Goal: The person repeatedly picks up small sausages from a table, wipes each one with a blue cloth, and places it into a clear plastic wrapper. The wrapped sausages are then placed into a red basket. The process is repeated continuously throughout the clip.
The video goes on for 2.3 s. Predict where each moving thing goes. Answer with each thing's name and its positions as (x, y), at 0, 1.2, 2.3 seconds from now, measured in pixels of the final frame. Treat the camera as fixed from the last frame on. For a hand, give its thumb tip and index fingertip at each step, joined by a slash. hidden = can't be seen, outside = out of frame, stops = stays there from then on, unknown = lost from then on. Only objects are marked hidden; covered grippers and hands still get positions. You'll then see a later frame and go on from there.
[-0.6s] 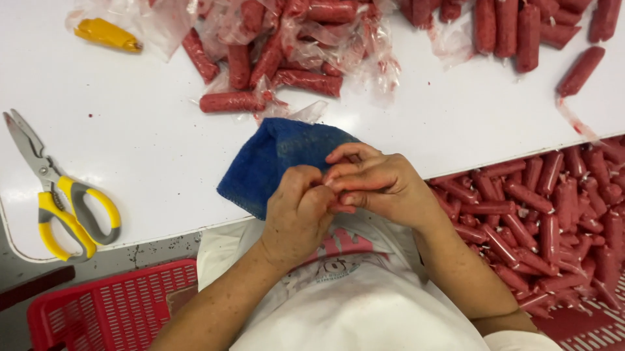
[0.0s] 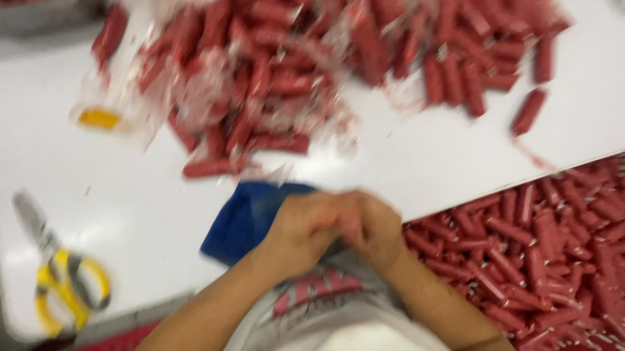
red sausage in clear wrapper: (279, 143) (303, 162) (206, 310)
left hand: (345, 218)/(352, 214) (192, 237)/(195, 227) (222, 304)/(263, 272)
right hand: (345, 222)/(342, 210) (311, 172)/(295, 144) (313, 236)/(304, 245)

